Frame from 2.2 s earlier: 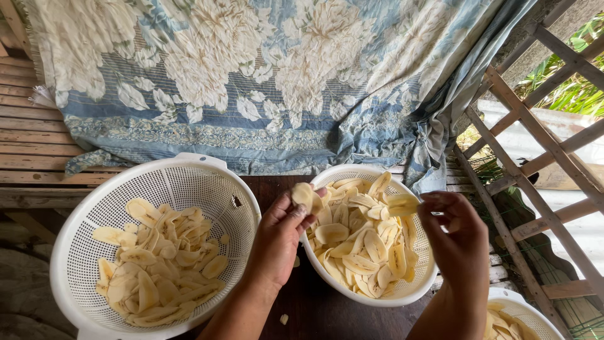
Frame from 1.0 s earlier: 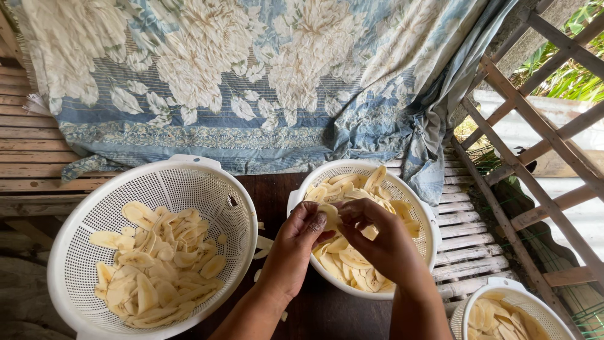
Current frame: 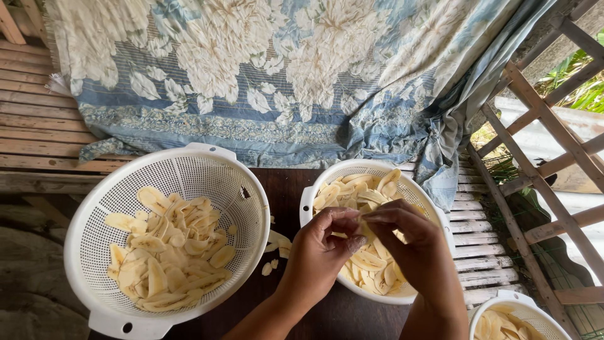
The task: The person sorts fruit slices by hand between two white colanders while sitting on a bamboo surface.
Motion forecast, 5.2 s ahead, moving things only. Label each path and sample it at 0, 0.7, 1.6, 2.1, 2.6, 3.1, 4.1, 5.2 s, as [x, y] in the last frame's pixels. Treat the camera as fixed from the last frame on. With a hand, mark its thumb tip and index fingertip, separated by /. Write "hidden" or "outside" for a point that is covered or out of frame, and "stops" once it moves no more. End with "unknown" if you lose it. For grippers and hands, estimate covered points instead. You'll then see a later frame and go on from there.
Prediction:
handful of banana slices: hidden hidden hidden [162, 256] [158, 242] [174, 170] [331, 216] [338, 224]
left hand: [363, 241]/[359, 225] [137, 235]/[172, 214] [149, 266]/[173, 239] [144, 276]/[169, 247] [143, 256]/[167, 241] [165, 163]/[182, 157] [335, 225]/[343, 211] [348, 241]/[354, 232]
right hand: [374, 228]/[368, 217] [437, 196]/[440, 183] [440, 196]/[442, 185] [438, 197]/[439, 186] [433, 198]/[433, 187] [401, 209]/[400, 195] [345, 218]/[344, 193] [355, 218]/[357, 204]

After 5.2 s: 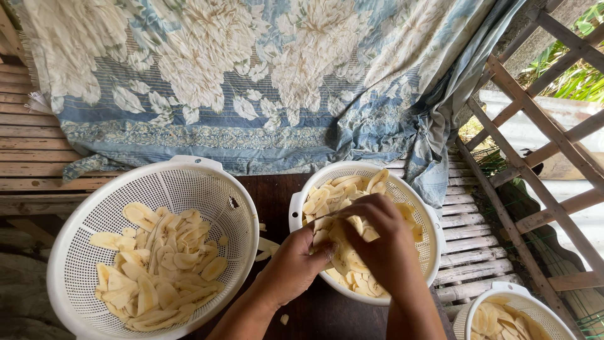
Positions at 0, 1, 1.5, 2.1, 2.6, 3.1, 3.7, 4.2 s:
handful of banana slices: [326, 229] [312, 208] [310, 210] [304, 201] [301, 203] [316, 215] [316, 208] [315, 205]
left hand: [337, 246]/[343, 236] [308, 218]/[317, 203] [300, 218]/[310, 202] [295, 213]/[303, 199] [299, 217]/[309, 195] [315, 224]/[326, 215] [309, 229]/[321, 203] [321, 223]/[323, 210]
right hand: [342, 223]/[343, 209] [345, 219]/[339, 207] [370, 215]/[371, 193] [309, 255]/[301, 239] [406, 200]/[403, 182] [340, 226]/[334, 208] [417, 196]/[417, 190] [328, 233]/[327, 211]

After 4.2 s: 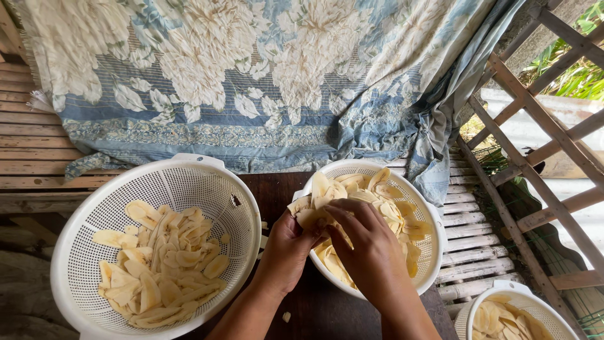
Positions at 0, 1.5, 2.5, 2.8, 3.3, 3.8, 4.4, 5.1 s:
handful of banana slices: [317, 203] [321, 206] [314, 204] [314, 201] [315, 206] [328, 220] [334, 228] [320, 219]
left hand: [322, 221]/[324, 209] [309, 217]/[328, 209] [304, 209]/[311, 200] [303, 211]/[312, 205] [307, 216]/[316, 194] [330, 227]/[337, 210] [326, 228]/[342, 212] [315, 221]/[323, 205]
right hand: [330, 231]/[328, 208] [339, 229]/[333, 214] [366, 224]/[361, 205] [326, 234]/[316, 216] [408, 197]/[408, 186] [344, 220]/[344, 203] [363, 211]/[361, 202] [381, 206]/[379, 185]

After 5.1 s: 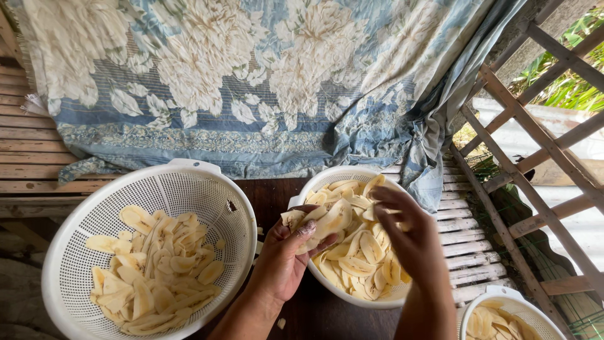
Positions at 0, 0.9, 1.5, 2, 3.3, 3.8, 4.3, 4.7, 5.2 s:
handful of banana slices: [317, 224] [305, 213] [313, 218] [309, 222] [316, 220] [299, 223] [306, 230] [304, 225] [320, 221]
left hand: [312, 226]/[320, 210] [284, 210]/[305, 192] [298, 218]/[321, 202] [317, 225]/[320, 203] [315, 232]/[330, 216] [316, 225]/[323, 219] [324, 234]/[326, 231] [319, 229]/[324, 217] [316, 233]/[331, 216]
right hand: [377, 212]/[375, 191] [405, 207]/[413, 185] [331, 230]/[327, 218] [390, 206]/[386, 199] [412, 204]/[421, 190] [328, 235]/[322, 212] [335, 231]/[330, 210] [376, 218]/[373, 201] [385, 212]/[383, 203]

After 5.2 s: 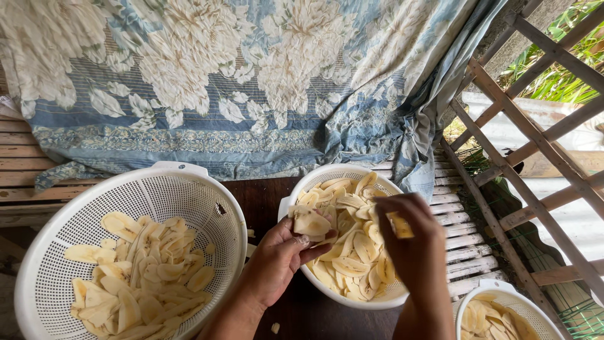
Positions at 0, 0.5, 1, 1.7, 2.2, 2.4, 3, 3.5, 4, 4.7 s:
handful of banana slices: [311, 223] [316, 233] [317, 224] [317, 226] [312, 221] [319, 234] [331, 240] [325, 229] [311, 228] [320, 226]
left hand: [307, 236]/[322, 217] [310, 236]/[322, 229] [299, 229]/[320, 223] [303, 233]/[320, 228] [298, 232]/[318, 226] [307, 236]/[323, 235] [334, 257]/[327, 248] [311, 227]/[310, 226] [312, 236]/[310, 216] [329, 246]/[306, 197]
right hand: [376, 212]/[374, 202] [328, 232]/[320, 212] [325, 255]/[324, 208] [360, 235]/[353, 224] [356, 243]/[349, 233] [334, 247]/[325, 231] [386, 214]/[382, 203] [344, 225]/[341, 214] [335, 237]/[326, 223] [351, 235]/[342, 224]

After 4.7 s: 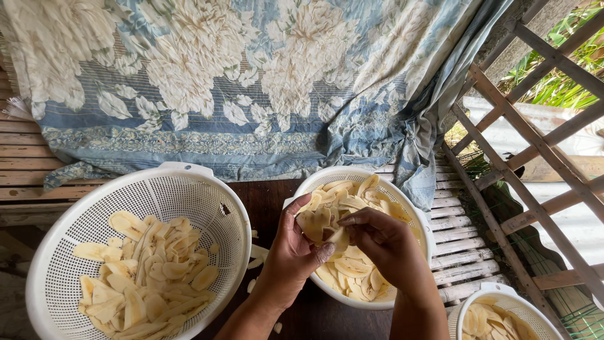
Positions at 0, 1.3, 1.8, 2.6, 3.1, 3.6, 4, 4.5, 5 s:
few banana slices: hidden hidden hidden hidden [129, 270] [129, 258] [135, 253] [147, 244] [316, 241]
left hand: [332, 245]/[310, 198] [325, 235]/[325, 209] [308, 223]/[309, 200] [221, 210]/[222, 183] [121, 289]/[130, 258] [123, 274]/[128, 267] [124, 271]/[121, 266] [137, 250]/[142, 241] [311, 234]/[314, 218]
right hand: [353, 236]/[345, 225] [359, 221]/[353, 204] [389, 221]/[389, 201] [391, 238]/[391, 211] [394, 231]/[393, 203] [382, 236]/[379, 211] [373, 238]/[370, 215] [343, 249]/[338, 227] [331, 248]/[326, 233]

